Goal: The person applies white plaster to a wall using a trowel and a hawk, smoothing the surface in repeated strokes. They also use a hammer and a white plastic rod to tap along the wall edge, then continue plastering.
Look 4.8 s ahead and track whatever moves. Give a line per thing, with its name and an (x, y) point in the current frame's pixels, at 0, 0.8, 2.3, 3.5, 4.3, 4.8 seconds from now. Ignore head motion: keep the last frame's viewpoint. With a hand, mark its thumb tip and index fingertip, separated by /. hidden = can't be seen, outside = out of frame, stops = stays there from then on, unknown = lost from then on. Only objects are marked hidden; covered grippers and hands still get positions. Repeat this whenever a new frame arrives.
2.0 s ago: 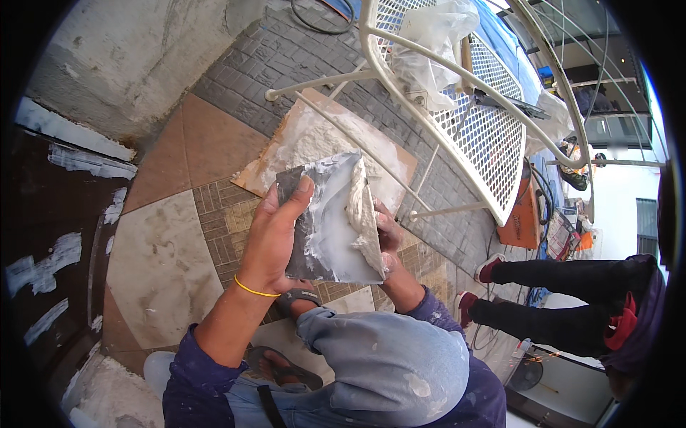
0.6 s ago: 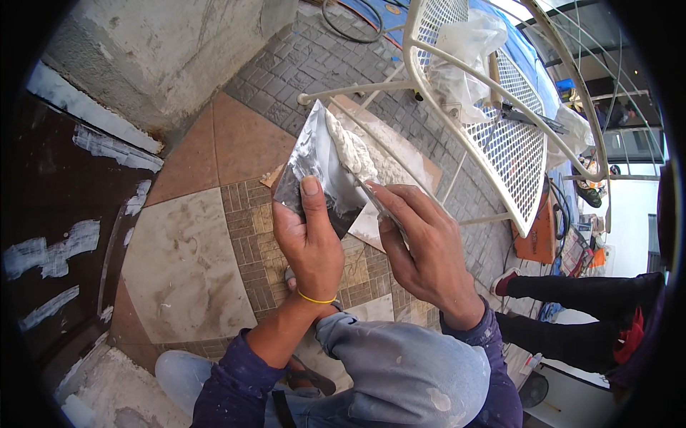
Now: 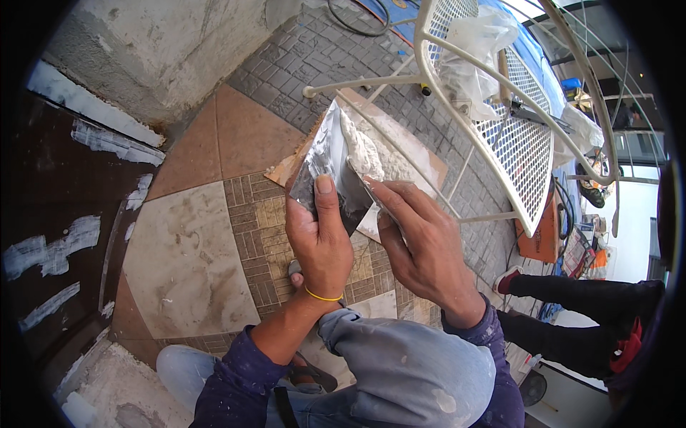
wide metal plate used as a hawk: (332, 169) (319, 178) (273, 182) (247, 183) (154, 328) hidden
small metal scraper blade: (374, 197) (372, 210) (417, 195) (371, 196) (464, 203) hidden
left hand: (323, 181)/(323, 167) (301, 182)/(306, 181) (242, 179)/(237, 179) (206, 181)/(208, 174) (97, 310)/(127, 282) unknown
right hand: (389, 227)/(376, 183) (384, 228)/(373, 196) (412, 207)/(421, 197) (375, 203)/(366, 193) (469, 202)/(458, 195) unknown

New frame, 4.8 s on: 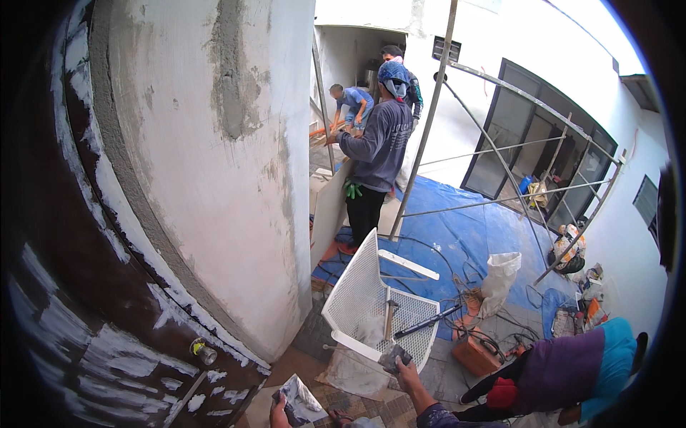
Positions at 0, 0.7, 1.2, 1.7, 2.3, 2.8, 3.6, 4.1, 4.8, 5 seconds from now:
wide metal plate used as a hawk: (299, 402) (355, 382) (327, 409) (345, 392) (391, 364) (403, 362) (384, 354) (382, 352) (389, 346) (329, 383)
small metal scraper blade: (396, 358) (429, 382) outside (387, 390) (486, 312) (470, 324) hidden hidden (437, 325) (388, 373)
left hand: (279, 392)/(293, 387) (323, 360)/(349, 355) (302, 395)/(346, 390) (318, 366)/(355, 359) (365, 340)/(389, 334) (375, 340)/(402, 334) (355, 343)/(374, 330) (347, 341)/(367, 327) (346, 338)/(365, 327) (279, 388)/(297, 369)
right hand: (397, 358)/(394, 353) (429, 400)/(433, 383) outside (394, 406)/(366, 406) (492, 327)/(481, 303) (485, 327)/(472, 320) (414, 363)/(411, 336) (413, 356)/(406, 330) (433, 368)/(443, 339) (360, 361)/(347, 350)

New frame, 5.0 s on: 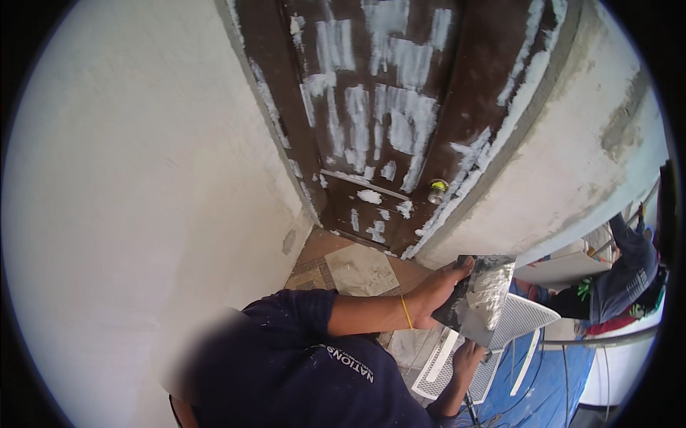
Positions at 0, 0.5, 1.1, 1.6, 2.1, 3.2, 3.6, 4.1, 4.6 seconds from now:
wide metal plate used as a hawk: (478, 297) (293, 251) (222, 190) (260, 264) (275, 274) (294, 254) (284, 255) (280, 255) (265, 265)
small metal scraper blade: (496, 342) (383, 224) (255, 198) (315, 226) (305, 211) (304, 250) (308, 244) (301, 256) (311, 219)
left hand: (471, 257)/(482, 269) (268, 231)/(289, 227) (206, 191)/(213, 188) (247, 256)/(256, 253) (264, 268)/(268, 263) (283, 248)/(289, 245) (273, 251)/(277, 248) (271, 255)/(270, 252) (257, 267)/(250, 264)
right hand: (475, 326)/(482, 313) (398, 248)/(384, 217) (267, 219)/(237, 211) (314, 230)/(313, 226) (305, 216)/(305, 208) (304, 258)/(300, 254) (311, 253)/(302, 249) (306, 260)/(298, 261) (312, 223)/(311, 216)

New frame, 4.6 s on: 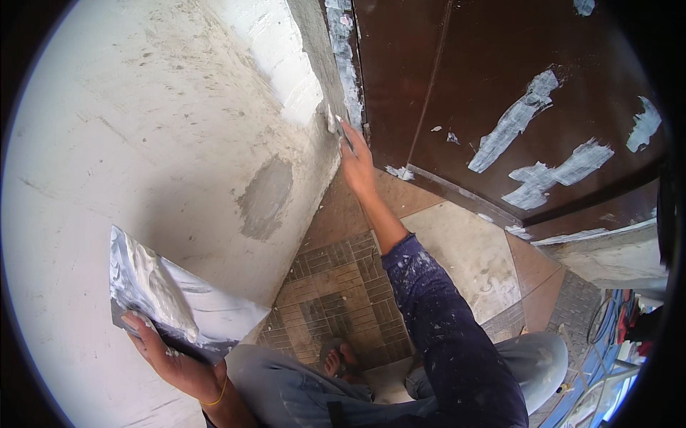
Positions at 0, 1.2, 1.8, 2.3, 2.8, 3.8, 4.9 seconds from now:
wide metal plate used as a hawk: (174, 300) (260, 286) (242, 309) (210, 296) (201, 310) (238, 279) (205, 291)
small metal scraper blade: (341, 131) (309, 268) (315, 284) (347, 152) (333, 136) (331, 222) (348, 162)
left hand: (127, 327)/(127, 299) (206, 261)/(232, 241) (202, 290)/(220, 280) (153, 292)/(167, 270) (146, 309)/(153, 286) (186, 262)/(205, 242) (150, 289)/(161, 268)
right hand: (343, 144)/(341, 123) (311, 297)/(280, 310) (359, 315)/(295, 332) (350, 162)/(345, 143) (328, 150)/(336, 130) (346, 264)/(307, 243) (349, 172)/(349, 156)

